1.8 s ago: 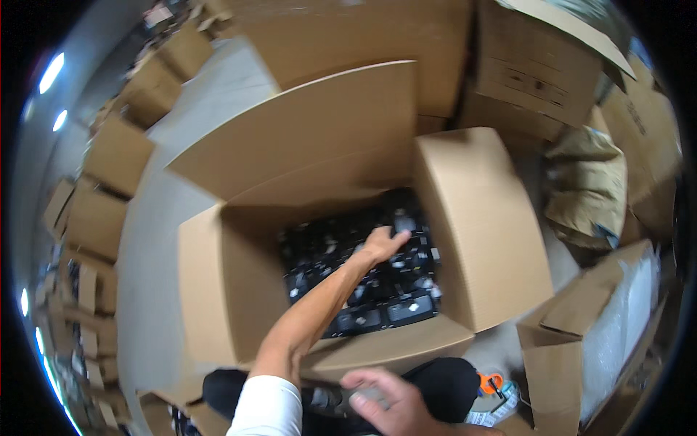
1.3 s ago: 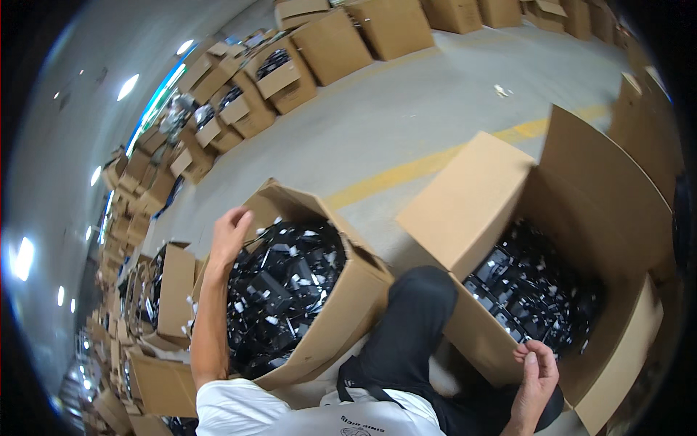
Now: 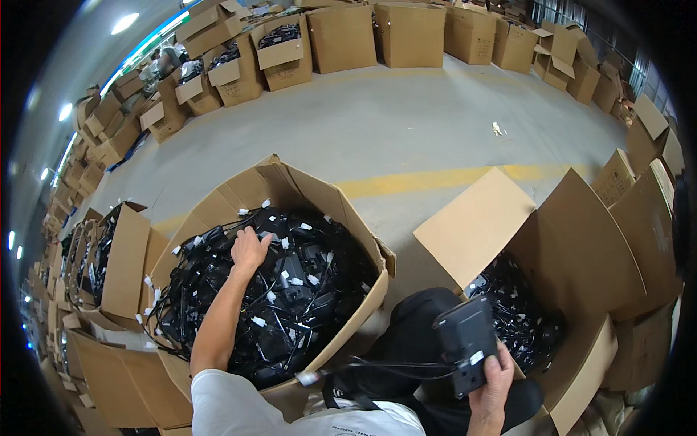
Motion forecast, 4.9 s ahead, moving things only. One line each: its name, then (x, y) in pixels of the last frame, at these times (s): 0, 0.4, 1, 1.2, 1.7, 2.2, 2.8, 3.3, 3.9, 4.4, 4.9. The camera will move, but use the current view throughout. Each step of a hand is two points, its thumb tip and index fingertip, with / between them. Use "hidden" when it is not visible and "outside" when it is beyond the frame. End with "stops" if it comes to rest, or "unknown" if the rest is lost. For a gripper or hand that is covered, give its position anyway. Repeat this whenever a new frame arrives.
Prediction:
black display unit with cable: (466, 340) (462, 339) (467, 353) (451, 330) (510, 257) (535, 330) (540, 336) (543, 296) (536, 309) hidden hidden
black display unit with cable: hidden hidden (277, 199) (275, 152) (506, 186) (560, 289) hidden hidden hidden hidden hidden
left hand: (272, 239)/(253, 234) (285, 227)/(278, 216) (263, 200)/(260, 198) (248, 165)/(253, 158) (468, 236)/(491, 233) (549, 300)/(555, 244) (534, 351)/(543, 323) (544, 295)/(538, 298) (535, 318)/(528, 308) (539, 312)/(527, 302) (284, 189)/(278, 185)
right hand: (489, 354)/(488, 340) (475, 361)/(477, 339) (478, 378)/(491, 357) (466, 360)/(481, 333) (526, 298)/(534, 265) (558, 342)/(558, 312) (590, 316)/(602, 293) (535, 341)/(542, 337) (542, 341)/(540, 334) (524, 340)/(529, 335) (523, 354)/(528, 343)

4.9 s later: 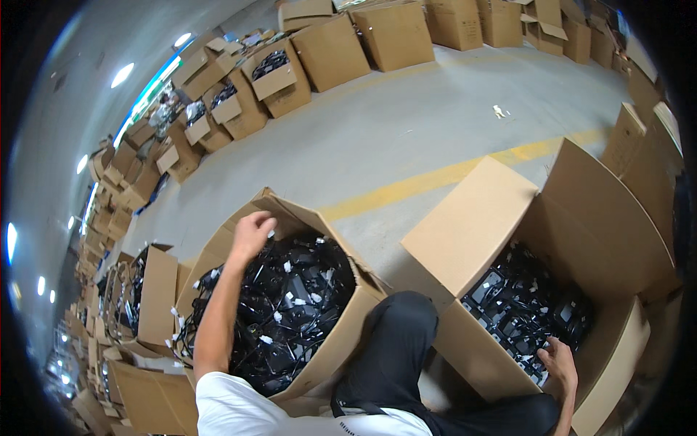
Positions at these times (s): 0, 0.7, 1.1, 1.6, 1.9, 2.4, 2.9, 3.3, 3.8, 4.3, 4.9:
pair of black display units with cables: hidden hidden (291, 243) (457, 321) (589, 315) (566, 363) (554, 329) (520, 294) (534, 320) (561, 342) (607, 249)
left hand: (273, 220)/(270, 217) (249, 225)/(251, 239) (239, 163)/(268, 185) (563, 296)/(599, 206) (519, 378)/(539, 331) (534, 352)/(546, 346) (516, 318)/(533, 310) (503, 311)/(500, 279) (514, 343)/(511, 294) (527, 348)/(529, 316) (605, 268)/(600, 257)
right hand: (542, 354)/(549, 340) (540, 363)/(547, 351) (427, 284)/(434, 250) (510, 251)/(508, 255) (658, 234)/(626, 276) (637, 273)/(615, 304) (625, 343)/(618, 318) (525, 364)/(544, 349) (632, 367)/(634, 330) (615, 351)/(599, 329) (631, 282)/(622, 252)

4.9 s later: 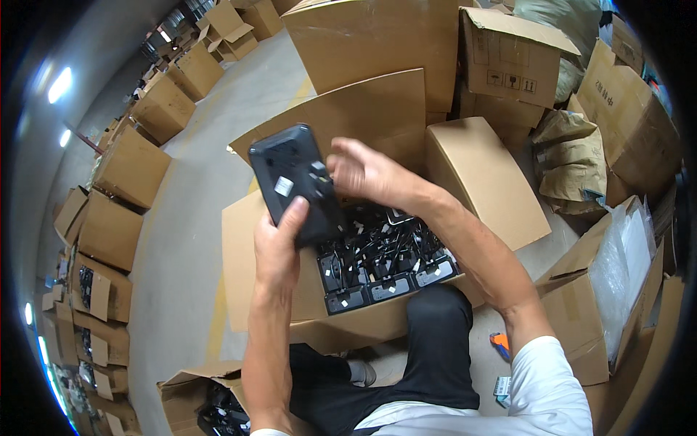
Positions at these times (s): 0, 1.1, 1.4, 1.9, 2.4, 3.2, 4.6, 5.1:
pair of black display units with cables: (296, 183) (362, 211) hidden hidden hidden hidden hidden hidden
black display unit with cable: hidden hidden hidden hidden outside (136, 382) (212, 379) (234, 333)
black display unit with cable: hidden hidden hidden hidden hidden (219, 416) (199, 369) (218, 308)
left hand: (303, 200)/(308, 189) (368, 219)/(353, 225) (312, 228)/(304, 216) outside/(212, 434) outside/(224, 433) (125, 409)/(123, 391) (229, 401)/(185, 377) (212, 363)/(177, 325)
right hand: (334, 172)/(333, 150) (382, 224)/(370, 208) (395, 224)/(383, 213) (400, 242)/(396, 228) (345, 291)/(334, 277) (231, 414)/(220, 399) (205, 342)/(213, 327) (266, 274)/(258, 262)

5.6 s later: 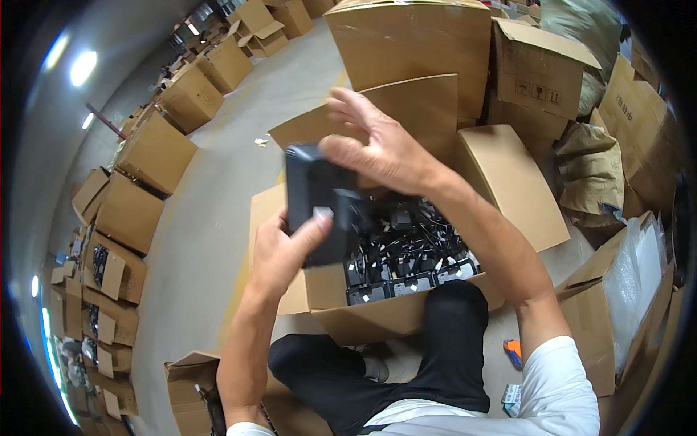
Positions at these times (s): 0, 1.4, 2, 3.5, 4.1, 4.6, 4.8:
black display unit with cable: (321, 204) (372, 222) hidden hidden hidden hidden hidden
black display unit with cable: hidden hidden hidden outside outside (243, 400) (239, 377)
left hand: (328, 218)/(323, 208) (370, 219)/(362, 222) (186, 350)/(176, 340) outside outside (191, 428)/(165, 416) outside
right hand: (323, 157)/(335, 104) (390, 235)/(377, 215) (412, 245)/(396, 227) (285, 417)/(272, 410) outside/(226, 419) (238, 398)/(235, 377) (231, 360)/(234, 366)

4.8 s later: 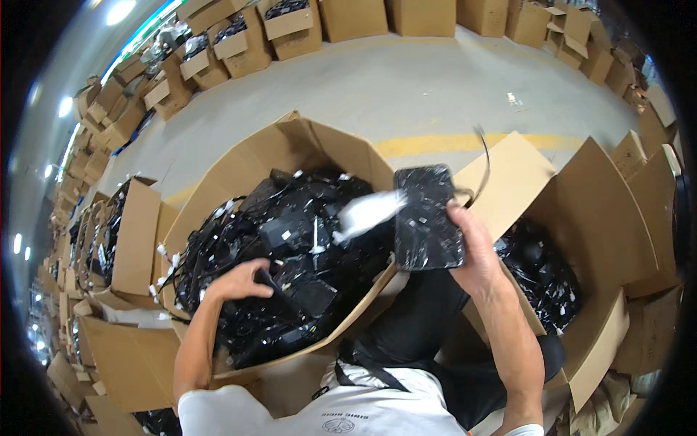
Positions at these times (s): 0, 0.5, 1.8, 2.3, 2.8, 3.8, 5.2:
black display unit with cable: (302, 290) (335, 201) (610, 202) (546, 217) (510, 230) hidden hidden
left hand: (269, 291)/(267, 276) (315, 202)/(308, 187) (616, 220)/(607, 202) (547, 221)/(542, 220) (507, 226)/(504, 229) (429, 151)/(424, 145) (327, 326)/(328, 316)
right hand: (452, 203)/(434, 206) (453, 211)/(448, 205) (626, 295)/(628, 280) (552, 263)/(551, 263) (531, 254)/(533, 252) (526, 307)/(530, 302) (469, 254)/(472, 232)

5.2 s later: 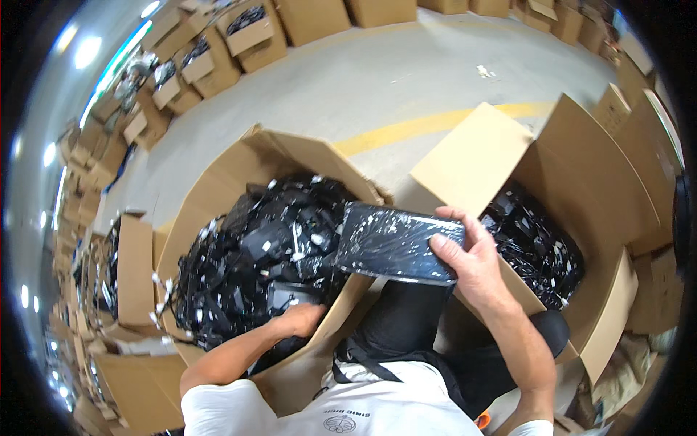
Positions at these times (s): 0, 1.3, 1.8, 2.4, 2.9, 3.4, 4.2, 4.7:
black display unit with cable: (400, 244) (522, 222) (525, 185) (568, 180) hidden hidden hidden hidden
black display unit with cable: (296, 298) (502, 269) (501, 211) (553, 216) (561, 213) (554, 199) (484, 237) hidden
left hand: (320, 328)/(322, 317) (505, 247)/(499, 226) (494, 177)/(481, 162) (547, 74)/(466, 14) (567, 155)/(554, 142) (547, 193)/(546, 220) (522, 152)/(521, 166) (553, 188)/(544, 187)
right hand: (435, 238)/(439, 213) (539, 216)/(529, 222) (507, 245)/(512, 199) (556, 246)/(565, 189) (562, 227)/(562, 195) (577, 195)/(560, 197) (484, 240)/(485, 247) (478, 241)/(473, 238)

